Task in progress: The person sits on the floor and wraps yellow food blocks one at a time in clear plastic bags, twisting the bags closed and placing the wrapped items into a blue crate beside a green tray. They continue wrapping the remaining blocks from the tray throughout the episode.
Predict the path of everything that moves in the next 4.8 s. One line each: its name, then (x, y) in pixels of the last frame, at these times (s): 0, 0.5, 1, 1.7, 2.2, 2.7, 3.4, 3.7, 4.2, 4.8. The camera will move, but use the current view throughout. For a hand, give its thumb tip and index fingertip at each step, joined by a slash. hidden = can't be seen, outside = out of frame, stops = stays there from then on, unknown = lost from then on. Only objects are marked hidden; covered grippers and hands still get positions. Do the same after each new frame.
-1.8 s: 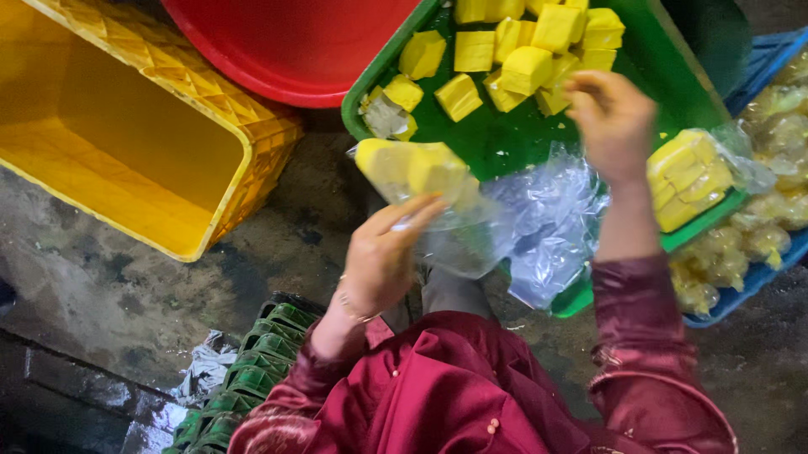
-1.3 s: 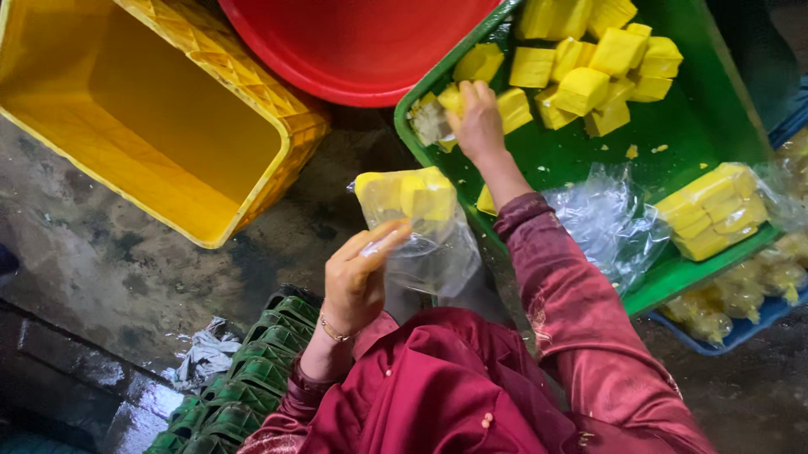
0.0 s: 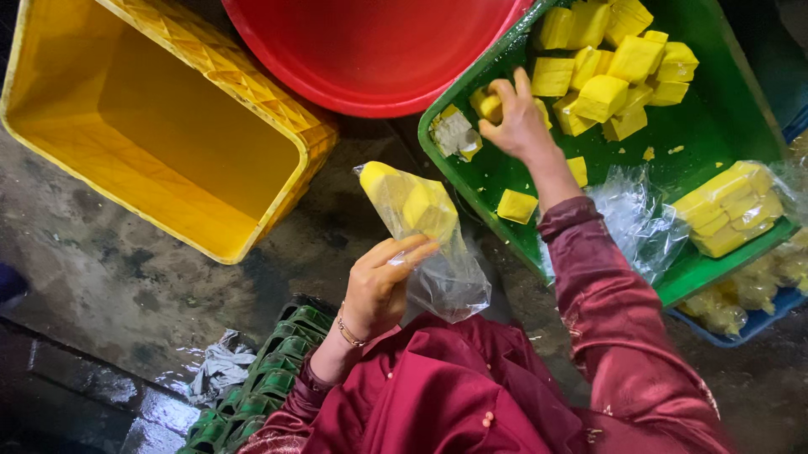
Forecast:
clear plastic bag filled with yellow blocks: (423, 230) (428, 233) (466, 257) (505, 269) (510, 265) (580, 277) (602, 213) (587, 201) (578, 197) (588, 203)
yellow tofu block: (489, 105) (481, 127) (555, 217) (565, 179) (552, 183) (566, 196) (658, 271) (617, 225) (573, 199) (577, 201)
yellow tofu block: (574, 172) (574, 172) (574, 172) (574, 172) (562, 200) (590, 212) (773, 307) (654, 250) hidden hidden
left hand: (407, 268)/(434, 246) (415, 270)/(441, 249) (440, 300)/(474, 281) (480, 314)/(523, 298) (488, 309)/(530, 296) (562, 321)/(617, 311) (577, 240)/(629, 211) (580, 246)/(623, 197) (599, 250)/(632, 208) (625, 269)/(660, 232)
right hand: (480, 114)/(492, 83) (471, 127)/(490, 108) (567, 224)/(566, 196) (567, 180)/(578, 168) (550, 191)/(568, 170) (572, 197)/(565, 177) (667, 299)/(651, 237) (613, 240)/(610, 204) (563, 198)/(568, 182) (583, 210)/(601, 198)

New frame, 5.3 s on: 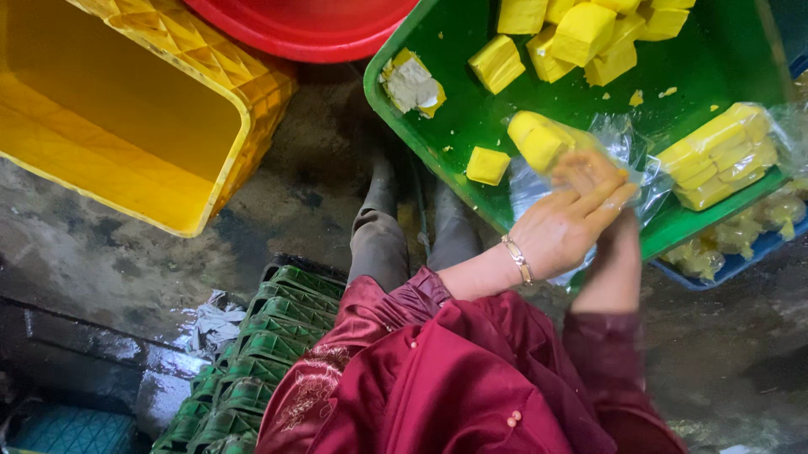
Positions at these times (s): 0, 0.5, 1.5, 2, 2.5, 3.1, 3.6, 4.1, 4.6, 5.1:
clear plastic bag filled with yellow blocks: (558, 149) (579, 147) (568, 154) (569, 156) (566, 144) (565, 147) (563, 144) (563, 150) stops
yellow tofu block: (487, 165) (487, 165) (486, 198) (578, 169) (570, 153) hidden hidden hidden hidden hidden
yellow tofu block: (582, 33) (582, 33) (582, 33) (582, 33) (582, 33) (582, 33) (582, 33) (579, 32) (646, 98) (650, 102)
left hand: (595, 228)/(628, 189) (593, 198)/(643, 148) (552, 208)/(612, 167) (577, 231)/(620, 190) (584, 222)/(623, 178) (568, 214)/(611, 166) (559, 211)/(602, 166) (554, 220)/(601, 178) (561, 221)/(608, 181) (563, 218)/(613, 181)
right hand: (577, 153)/(570, 151) (589, 255)/(577, 245) (520, 199)/(522, 183) (568, 173)/(575, 163) (563, 158)/(579, 146) (555, 6)/outside outside (576, 43)/(573, 4) (657, 97)/(655, 81) outside

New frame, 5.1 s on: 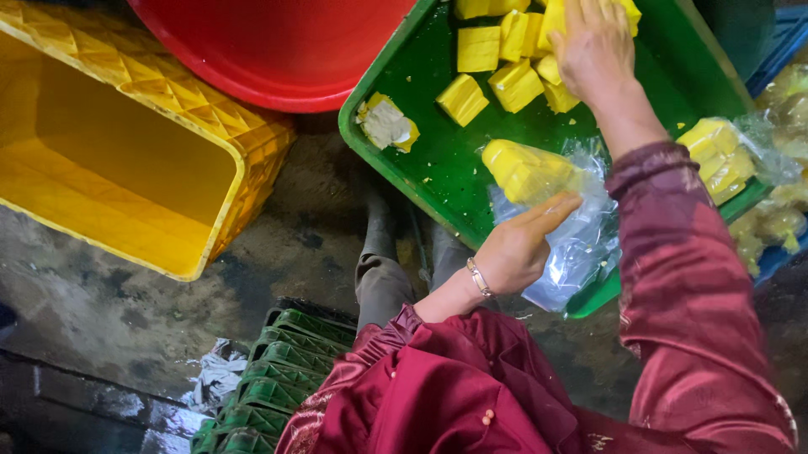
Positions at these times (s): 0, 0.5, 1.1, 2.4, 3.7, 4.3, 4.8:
clear plastic bag filled with yellow blocks: (533, 173) (533, 174) (540, 176) (540, 178) (554, 184) (535, 189) (633, 288)
yellow tofu block: (558, 23) (617, 35) (641, 85) (644, 108) stops
yellow tofu block: (610, 55) (610, 55) (610, 55) (616, 217) hidden hidden hidden
left hand: (536, 239)/(577, 198) (535, 241)/(576, 199) (535, 245)/(579, 206) (530, 231)/(577, 182) (545, 236)/(587, 219) (560, 234)/(569, 224) (606, 330)/(622, 324)
right hand: (550, 34)/(566, 3) (612, 42)/(621, 16) (654, 66)/(676, 47) (607, 233)/(621, 193) (613, 247)/(623, 235) (528, 212)/(582, 198) (515, 237)/(535, 253)

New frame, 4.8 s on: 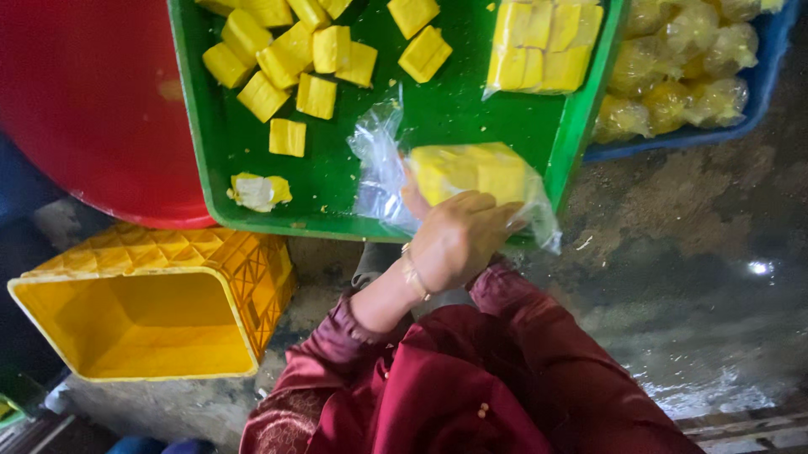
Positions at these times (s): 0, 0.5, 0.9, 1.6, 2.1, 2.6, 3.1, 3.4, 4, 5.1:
clear plastic bag filled with yellow blocks: (477, 179) (558, 152) (529, 135) (531, 144) (542, 104) stops
clear plastic bag: hidden hidden hidden hidden (398, 151) (410, 142) (418, 170) (430, 185) (301, 154) (379, 338)
left hand: (506, 232)/(517, 216) (555, 157)/(574, 143) (554, 139)/(546, 137) (570, 110)/(563, 98) (457, 188)/(451, 164) (386, 151)/(393, 152) (331, 144)/(330, 128) (343, 174)/(346, 155) (212, 184)/(221, 160) (325, 390)/(329, 381)
right hand: (422, 188)/(452, 190) (394, 190)/(387, 154) (392, 188)/(385, 149) (388, 191)/(378, 151) (429, 140)/(430, 111) (453, 150)/(447, 135) (442, 135)/(458, 110) (463, 149)/(472, 126) (567, 68)/(453, 103) (431, 288)/(448, 298)

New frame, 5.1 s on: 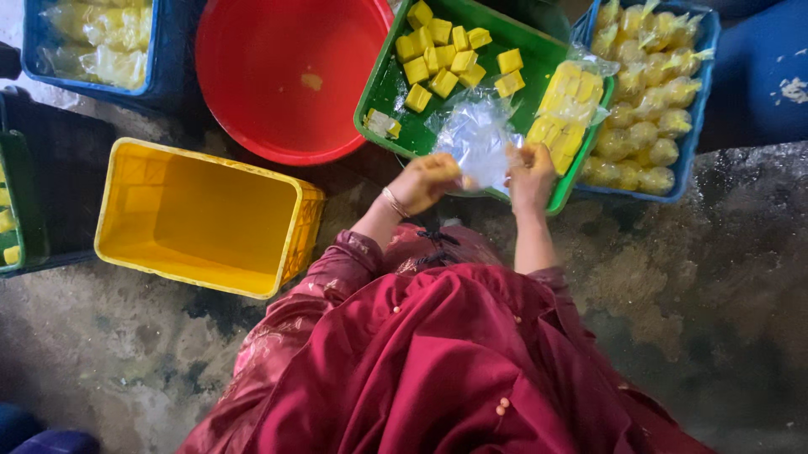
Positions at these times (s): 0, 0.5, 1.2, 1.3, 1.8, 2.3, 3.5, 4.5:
clear plastic bag: (482, 161) (467, 161) (475, 150) (463, 149) (410, 134) (412, 131) (414, 155) (424, 157)
yellow tofu block: (463, 62) (463, 62) (463, 62) (463, 62) (463, 62) (463, 62) (462, 53) (475, 109)
left hand: (452, 169)/(451, 171) (437, 153)/(433, 149) (451, 161)/(463, 158) (432, 157)/(444, 151) (401, 150)/(400, 149) (409, 146)/(402, 145) (411, 166)/(407, 163) (421, 172)/(419, 169)
right hand: (513, 150)/(520, 158) (474, 180)/(477, 171) (496, 150)/(495, 140) (479, 158)/(477, 149) (493, 111)/(479, 105) (526, 167)/(532, 151) (455, 59)/(468, 44) (503, 38)/(503, 42)

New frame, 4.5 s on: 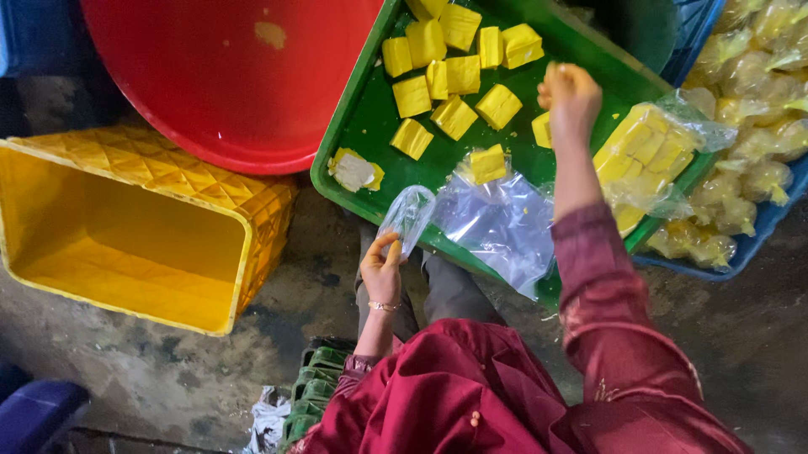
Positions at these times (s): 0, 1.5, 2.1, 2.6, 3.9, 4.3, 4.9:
clear plastic bag: (407, 218) (410, 224) (413, 222) (415, 218) (465, 195) (497, 203) (495, 205)
yellow tofu block: (487, 164) (483, 172) (462, 180) (453, 183) (476, 212) (478, 200) (474, 209)
yellow tofu block: (521, 45) (499, 158) (478, 166) (470, 169) (483, 200) (488, 190) (487, 199)
left hand: (398, 242)/(397, 234) (398, 247)/(398, 237) (399, 247)/(399, 238) (400, 245)/(399, 236) (451, 226)/(459, 179) (499, 258)/(524, 237) (475, 185)/(478, 182)
right hand: (553, 60)/(553, 61) (490, 170)/(515, 143) (457, 187)/(489, 154) (451, 194)/(481, 151) (478, 214)/(474, 190) (478, 203)/(495, 186) (474, 209)/(483, 194)

